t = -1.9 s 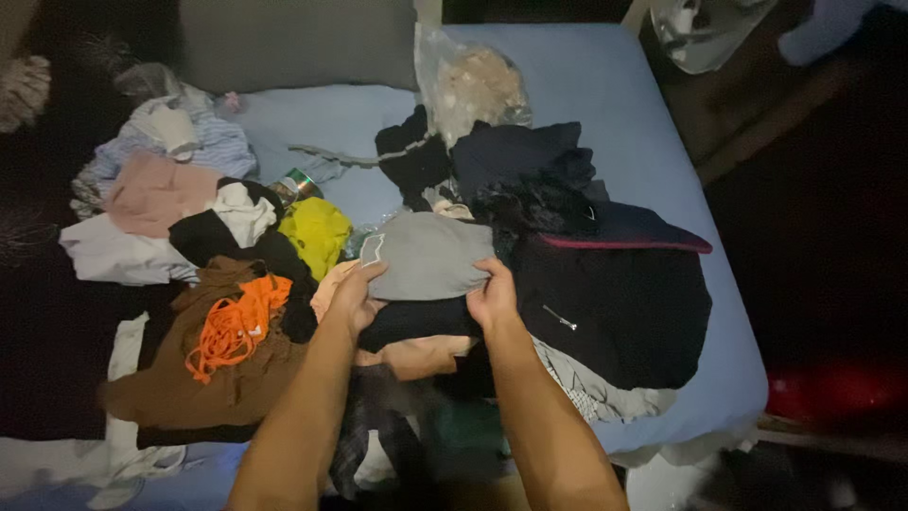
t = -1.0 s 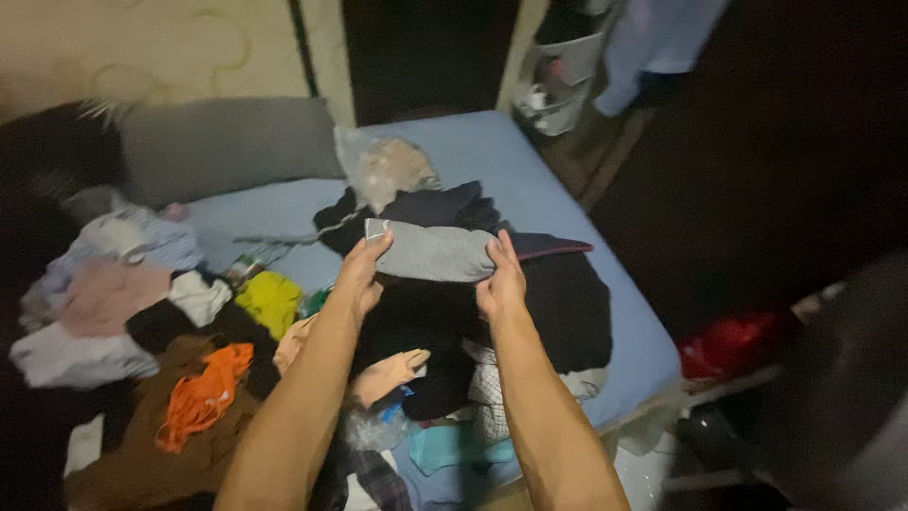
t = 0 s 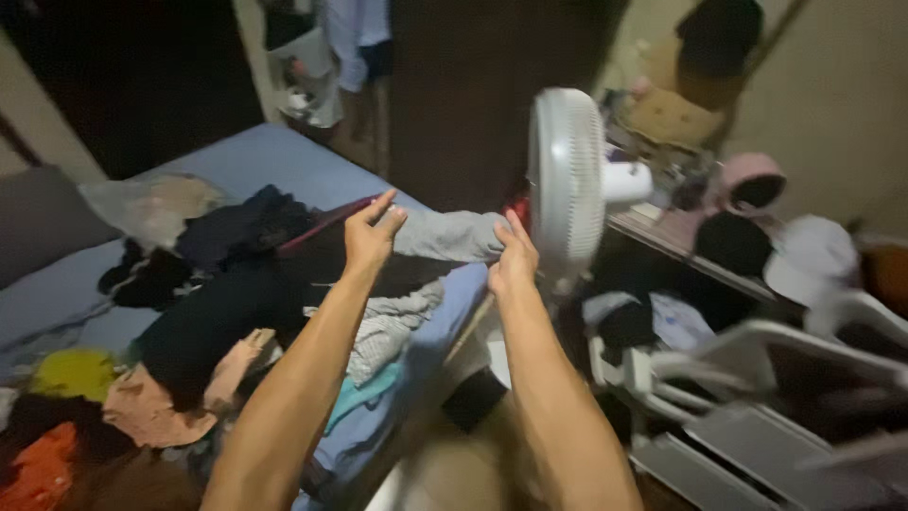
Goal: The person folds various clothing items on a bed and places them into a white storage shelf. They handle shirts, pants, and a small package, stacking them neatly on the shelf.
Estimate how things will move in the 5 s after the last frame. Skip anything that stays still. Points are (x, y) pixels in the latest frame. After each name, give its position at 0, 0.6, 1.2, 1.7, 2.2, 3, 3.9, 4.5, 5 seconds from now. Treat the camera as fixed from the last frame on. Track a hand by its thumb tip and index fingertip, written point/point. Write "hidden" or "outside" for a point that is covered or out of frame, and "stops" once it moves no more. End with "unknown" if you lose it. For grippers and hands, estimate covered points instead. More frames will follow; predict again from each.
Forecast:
folded gray shirt with white print: (445, 236) (648, 295) outside outside outside outside outside outside outside
left hand: (404, 212)/(394, 193) (620, 260)/(614, 239) outside outside outside outside outside outside outside
right hand: (497, 225)/(507, 209) (722, 312)/(733, 298) outside outside outside unknown

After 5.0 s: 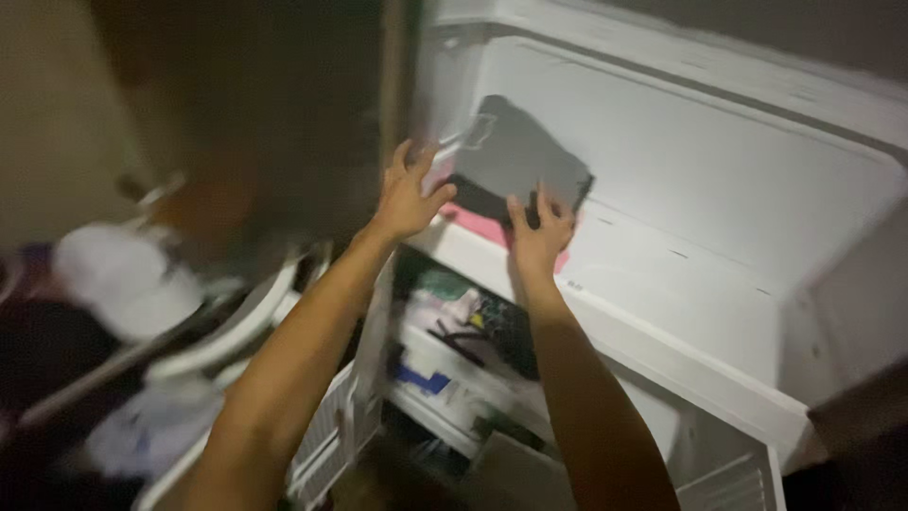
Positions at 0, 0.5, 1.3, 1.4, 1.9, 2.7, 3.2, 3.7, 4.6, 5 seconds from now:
left hand: (453, 192)/(436, 142) (96, 372)/outside unknown
right hand: (507, 202)/(538, 183) (254, 306)/(292, 255) unknown

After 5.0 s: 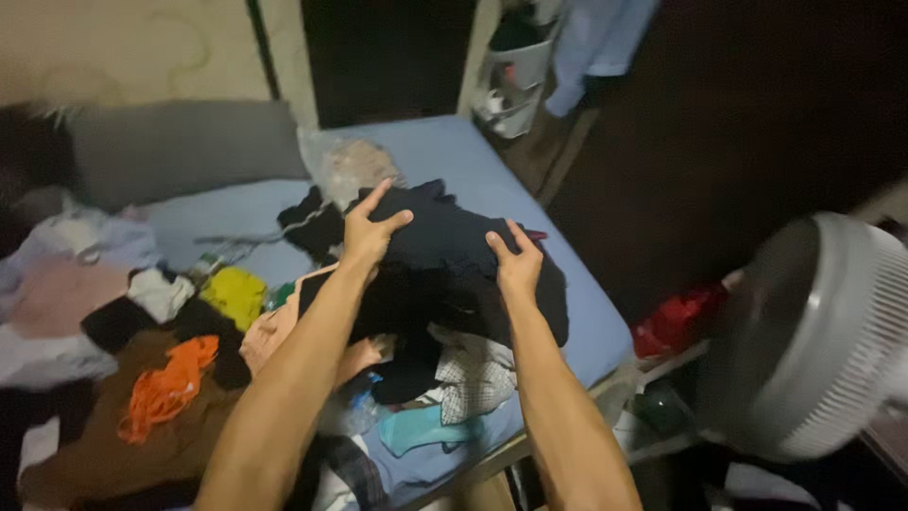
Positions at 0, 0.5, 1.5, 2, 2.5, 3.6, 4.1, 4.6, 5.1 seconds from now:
folded dark navy garment: (437, 234) (507, 296) outside hidden hidden hidden hidden hidden hidden
left hand: (413, 218)/(392, 179) (479, 272)/(466, 225) outside unknown
right hand: (488, 235)/(508, 221) (562, 311)/(593, 297) outside unknown

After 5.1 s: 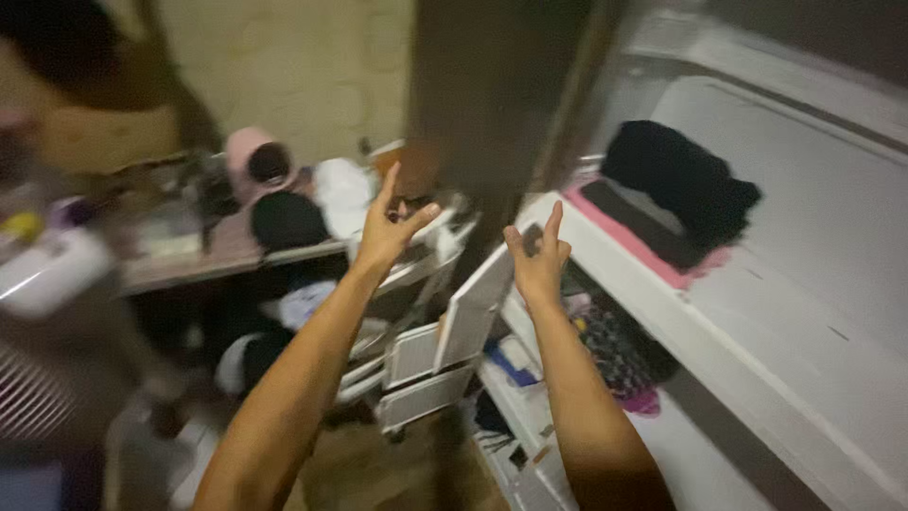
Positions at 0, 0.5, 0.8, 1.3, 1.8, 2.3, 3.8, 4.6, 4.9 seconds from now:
left hand: (436, 211)/(396, 160) (146, 323)/(63, 269) outside unknown
right hand: (507, 233)/(563, 206) (260, 295)/(323, 235) outside/(16, 303) unknown

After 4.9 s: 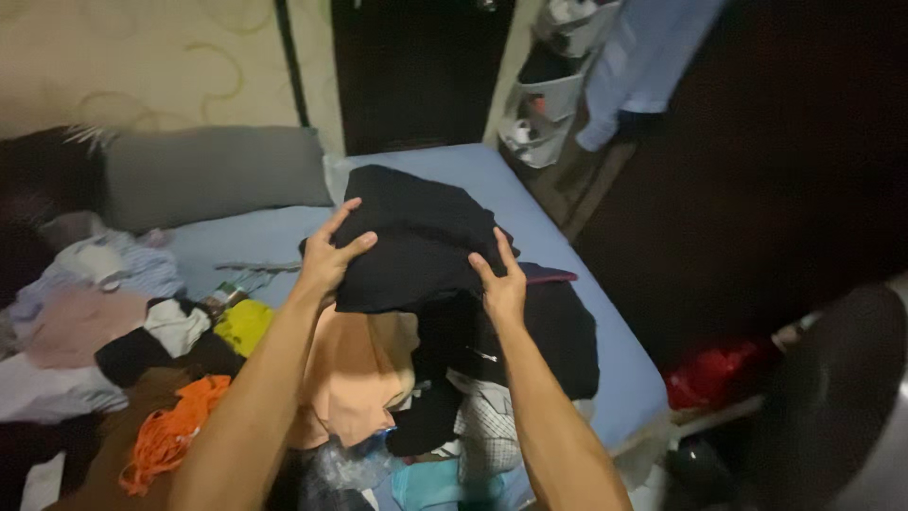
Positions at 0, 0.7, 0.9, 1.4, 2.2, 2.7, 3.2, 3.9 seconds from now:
folded black garment: (414, 241) (529, 254) (559, 285) (750, 414) hidden hidden hidden hidden
left hand: (376, 240)/(364, 201) (483, 240)/(483, 198) (521, 265)/(522, 221) (709, 380)/(724, 322) unknown
right hand: (469, 258)/(496, 229) (584, 292)/(628, 269) (621, 327)/(673, 308) outside unknown

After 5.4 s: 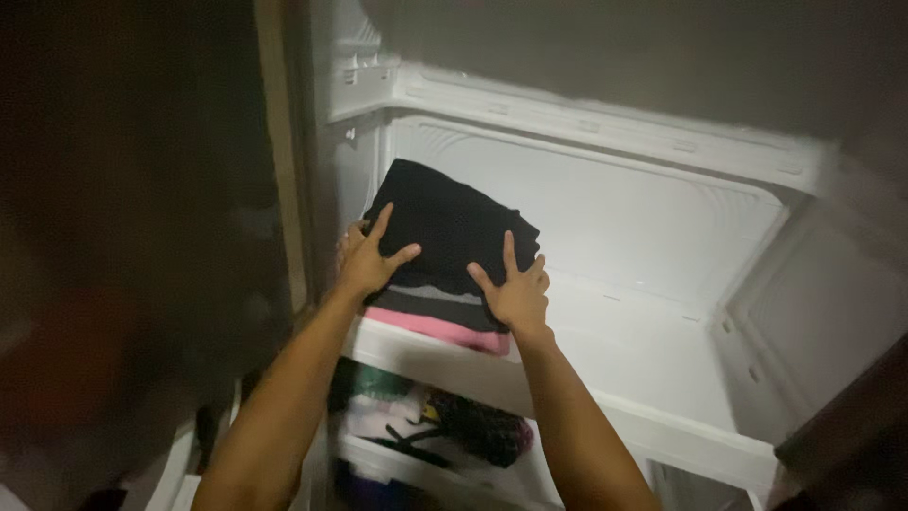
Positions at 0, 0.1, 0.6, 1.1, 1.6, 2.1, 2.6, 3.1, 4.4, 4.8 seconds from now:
folded black garment: (451, 231) (451, 227) (480, 234) (480, 234) (480, 234) hidden hidden hidden hidden hidden
left hand: (419, 252)/(389, 204) (417, 252)/(384, 204) (371, 292)/(302, 227) outside/(36, 491) unknown
right hand: (467, 269)/(508, 231) (467, 271)/(511, 233) (446, 305)/(497, 260) (316, 435)/(395, 346) unknown

